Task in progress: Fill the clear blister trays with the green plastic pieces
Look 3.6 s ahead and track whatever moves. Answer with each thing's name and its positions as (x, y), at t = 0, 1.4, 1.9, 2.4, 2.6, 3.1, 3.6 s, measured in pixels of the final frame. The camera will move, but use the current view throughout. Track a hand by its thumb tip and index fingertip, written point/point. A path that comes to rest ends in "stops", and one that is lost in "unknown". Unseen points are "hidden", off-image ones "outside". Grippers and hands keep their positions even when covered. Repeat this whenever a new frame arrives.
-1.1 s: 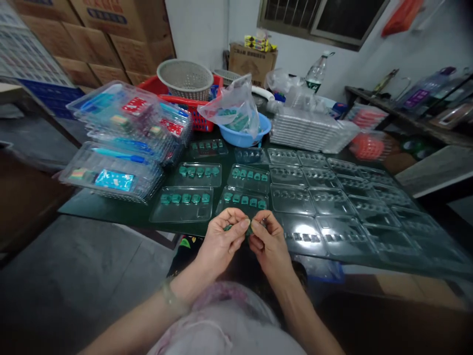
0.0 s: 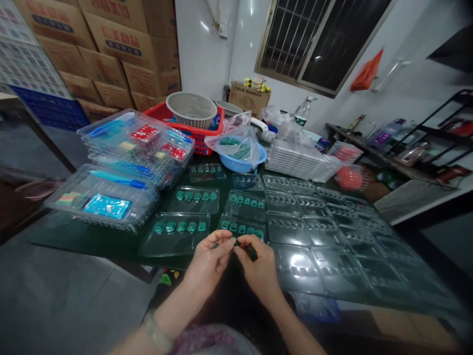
green plastic piece: (236, 243) (237, 177) (236, 176) (234, 178) (233, 179) (229, 182) (229, 182)
green plastic piece: hidden hidden hidden (190, 228) (190, 228) (205, 230) (220, 232)
left hand: (234, 239)/(229, 235) (211, 237)/(213, 243) (213, 235)/(215, 240) (181, 207)/(203, 205) (180, 208)/(202, 206) (202, 212)/(219, 215) (208, 214)/(224, 216)
right hand: (239, 248)/(236, 247) (238, 177)/(236, 177) (236, 180)/(236, 181) (236, 185)/(236, 185) (236, 182)/(235, 179) (210, 234)/(204, 234) (223, 236)/(222, 230)

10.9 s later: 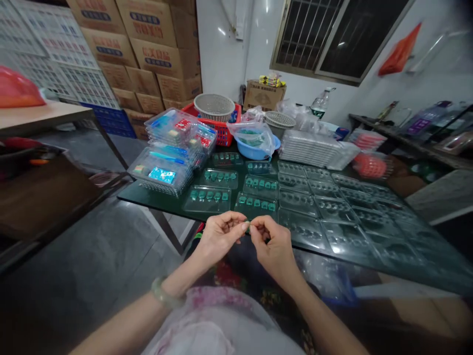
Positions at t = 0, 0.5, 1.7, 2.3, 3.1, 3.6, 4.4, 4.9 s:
green plastic piece: (248, 229) (238, 227) (277, 221) (290, 272) hidden hidden (217, 232) (224, 222)
left hand: (250, 226)/(248, 222) (241, 230)/(242, 225) (278, 221)/(280, 221) (285, 273)/(288, 285) (111, 294)/(118, 293) unknown
right hand: (254, 229)/(251, 232) (245, 230)/(243, 232) (283, 225)/(279, 219) (292, 281)/(295, 270) (239, 233)/(237, 236) unknown

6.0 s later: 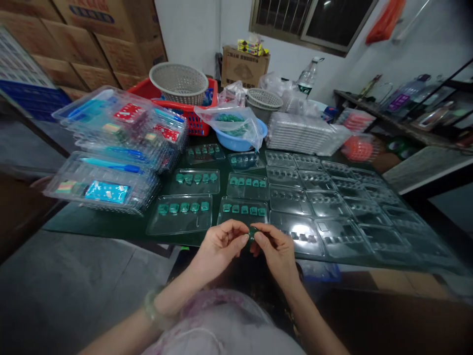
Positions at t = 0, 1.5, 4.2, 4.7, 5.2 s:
green plastic piece: (251, 234) (267, 238) hidden hidden hidden
left hand: (249, 236)/(251, 235) (272, 237)/(264, 234) unknown
right hand: (257, 235)/(252, 228) (275, 247)/(269, 236) unknown

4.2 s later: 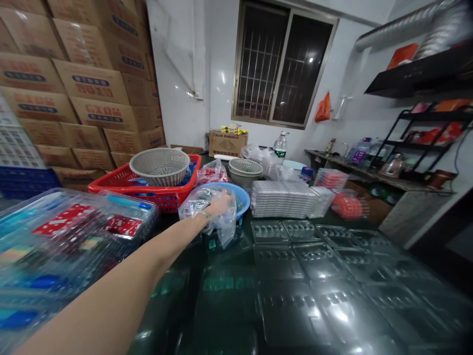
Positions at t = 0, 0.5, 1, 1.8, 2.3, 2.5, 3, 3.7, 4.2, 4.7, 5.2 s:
handful of green plastic pieces: hidden hidden (193, 212) outside outside outside outside outside outside outside outside

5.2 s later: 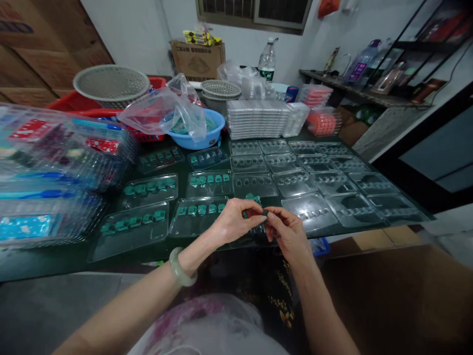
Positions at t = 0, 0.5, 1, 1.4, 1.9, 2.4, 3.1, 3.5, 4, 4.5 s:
green plastic piece: (265, 214) (243, 224) (241, 227) (239, 229) (237, 231) (230, 239) (257, 245) (258, 227) hidden hidden
left hand: (266, 217)/(268, 216) (243, 226)/(244, 230) (234, 233)/(237, 243) (234, 238)/(236, 246) (234, 235)/(233, 238) (229, 237)/(232, 236) (254, 243)/(258, 243) (221, 222)/(223, 220) (224, 222)/(228, 217) (242, 222)/(247, 218)
right hand: (271, 215)/(266, 211) (244, 230)/(239, 221) (238, 239)/(228, 230) (239, 240)/(229, 237) (242, 235)/(235, 227) (235, 249)/(229, 235) (262, 249)/(261, 240) (262, 230)/(257, 225) (265, 227)/(261, 214) (265, 217)/(263, 212)

